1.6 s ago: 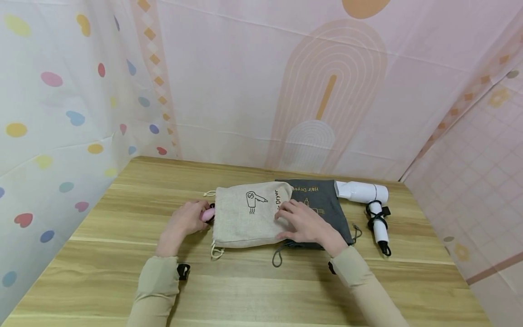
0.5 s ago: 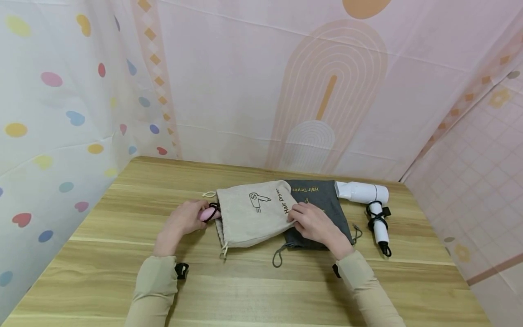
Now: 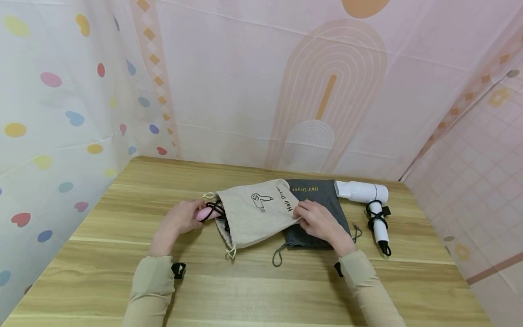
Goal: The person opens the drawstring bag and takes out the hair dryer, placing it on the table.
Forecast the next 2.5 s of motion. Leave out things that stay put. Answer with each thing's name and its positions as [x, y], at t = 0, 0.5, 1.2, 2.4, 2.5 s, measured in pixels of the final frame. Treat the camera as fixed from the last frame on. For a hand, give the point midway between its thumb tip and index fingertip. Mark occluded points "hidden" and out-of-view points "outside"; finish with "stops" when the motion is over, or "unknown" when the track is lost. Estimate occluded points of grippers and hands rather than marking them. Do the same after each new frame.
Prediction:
right hand: [286, 216] [289, 216] [282, 215] [266, 181] unknown

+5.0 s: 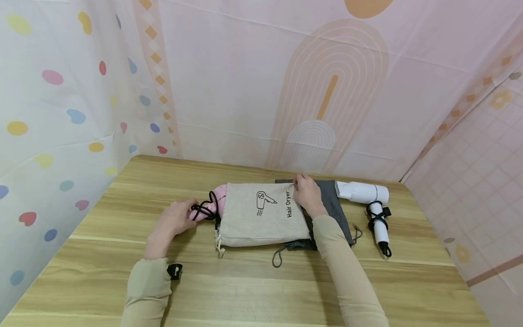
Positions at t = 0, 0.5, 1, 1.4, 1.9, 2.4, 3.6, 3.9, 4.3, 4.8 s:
pink hair dryer with black cord: [214, 203] [214, 201] [213, 199] [212, 198] [210, 198] [201, 196] [185, 190] [182, 189] [178, 186] [178, 184]
beige drawstring bag: [262, 214] [262, 214] [260, 214] [257, 215] [255, 218] [253, 219] [253, 216] [258, 213] [262, 213] [251, 219]
left hand: [187, 214] [188, 216] [184, 215] [183, 214] [177, 212] [166, 210] [148, 206] [144, 205] stops
right hand: [283, 185] [283, 185] [280, 188] [258, 211] [252, 224] [249, 226] [267, 204] [274, 202] [280, 202] [261, 199]

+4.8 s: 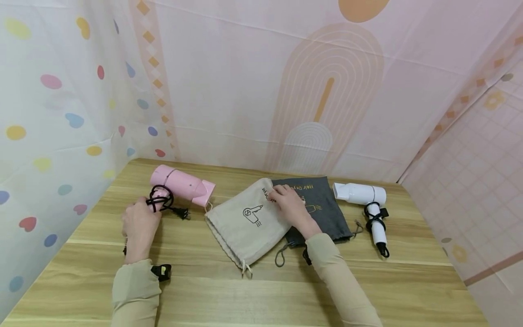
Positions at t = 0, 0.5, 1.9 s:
right hand: [260, 201] [238, 230] unknown

